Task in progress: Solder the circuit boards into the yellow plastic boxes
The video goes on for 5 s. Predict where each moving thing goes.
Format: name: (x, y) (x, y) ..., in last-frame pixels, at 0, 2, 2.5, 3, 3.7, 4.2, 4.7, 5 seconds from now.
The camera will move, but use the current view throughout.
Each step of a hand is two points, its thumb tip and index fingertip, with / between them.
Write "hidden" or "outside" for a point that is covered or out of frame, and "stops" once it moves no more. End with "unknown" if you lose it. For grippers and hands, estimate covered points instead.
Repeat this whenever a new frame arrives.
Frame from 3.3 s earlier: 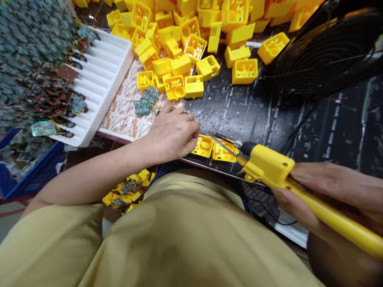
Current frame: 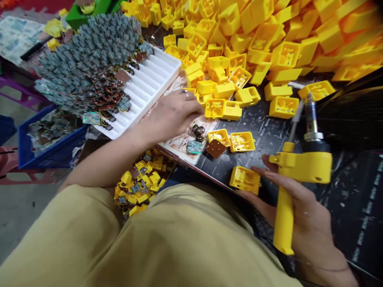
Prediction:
yellow soldering gun: (293, 171) hidden (301, 212) (294, 213) (280, 206) (283, 204) (353, 93) (247, 80)
yellow plastic box: (245, 180) (230, 166) stops
left hand: (200, 120)/(206, 121) (218, 159)/(210, 162) (220, 159)/(210, 161) (223, 153)/(214, 157) (222, 152)/(214, 155) (223, 153)/(215, 157) (221, 155)/(214, 156) (225, 153)/(216, 155)

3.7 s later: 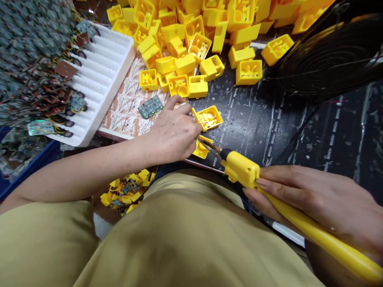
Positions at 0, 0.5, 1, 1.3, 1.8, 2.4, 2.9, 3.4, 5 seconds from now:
yellow soldering gun: (248, 175) (250, 173) (295, 39) (204, 50) (259, 127) (260, 128) (252, 133) (257, 130) (327, 201)
yellow plastic box: (197, 86) (197, 86) (197, 86) (197, 84) (228, 144) (238, 146) (224, 148) (230, 148) (226, 144)
green circuit board with wires: (150, 107) (150, 107) (150, 107) (150, 107) (154, 108) (150, 133) (172, 110) (170, 136) hidden
left hand: (194, 135)/(187, 140) (194, 136)/(188, 141) (193, 138)/(188, 140) (196, 135)/(189, 139) (155, 99)/(165, 99) (154, 117)/(155, 119) (188, 100)/(188, 101) (183, 120)/(187, 118) (213, 141)/(206, 145)
right hand: (257, 192)/(259, 194) (260, 185)/(264, 191) (252, 70)/(241, 63) (188, 77)/(191, 73) (231, 157)/(243, 137) (237, 159)/(234, 141) (219, 163)/(229, 146) (223, 160)/(232, 141) (304, 206)/(364, 190)

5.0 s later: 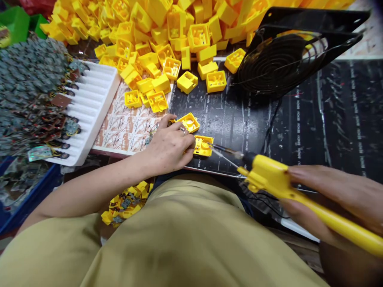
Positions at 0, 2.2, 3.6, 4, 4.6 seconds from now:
yellow soldering gun: (275, 180) (269, 170) (264, 168) (245, 135) (219, 92)
yellow plastic box: (216, 81) (216, 81) (216, 81) (216, 81) (214, 117)
left hand: (192, 144)/(188, 149) (191, 143)/(186, 147) (195, 134)/(190, 139) (195, 135)/(190, 137) (150, 121)/(150, 120)
right hand: (268, 190)/(286, 165) (267, 185)/(283, 156) (260, 185)/(261, 176) unknown

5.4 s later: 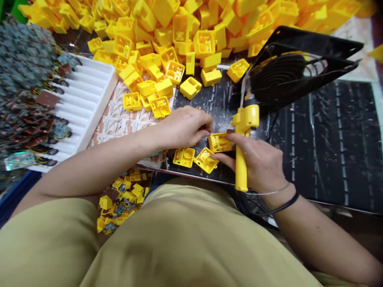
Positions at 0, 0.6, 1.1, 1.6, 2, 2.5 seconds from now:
yellow soldering gun: (244, 128) (293, 144) (291, 192) (266, 192) (282, 191) (286, 190)
yellow plastic box: (220, 143) (220, 151) stops
left hand: (204, 131)/(205, 132) (207, 134)/(206, 136) (216, 139)/(213, 142) stops
right hand: (217, 154)/(230, 137) (255, 167)/(262, 156) (289, 207)/(303, 189) (266, 205)/(274, 206) (290, 208)/(295, 207) (286, 207)/(303, 189)

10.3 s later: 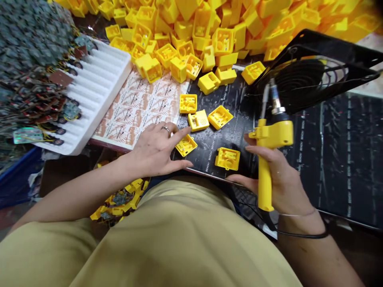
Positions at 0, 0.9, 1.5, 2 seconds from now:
yellow soldering gun: (269, 142) outside (241, 143) (240, 99)
yellow plastic box: (227, 159) (220, 158) (215, 158) (215, 158)
yellow plastic box: (186, 145) (236, 158) (194, 150) (194, 151)
yellow plastic box: (220, 117) (220, 117) (220, 117) (226, 124)
left hand: (189, 161)/(189, 127) (278, 141)/(322, 113) (194, 156)/(198, 132) (203, 126)/(208, 111)
right hand: (227, 174)/(241, 148) (332, 194)/outside (219, 168)/(226, 151) (217, 131)/(219, 112)

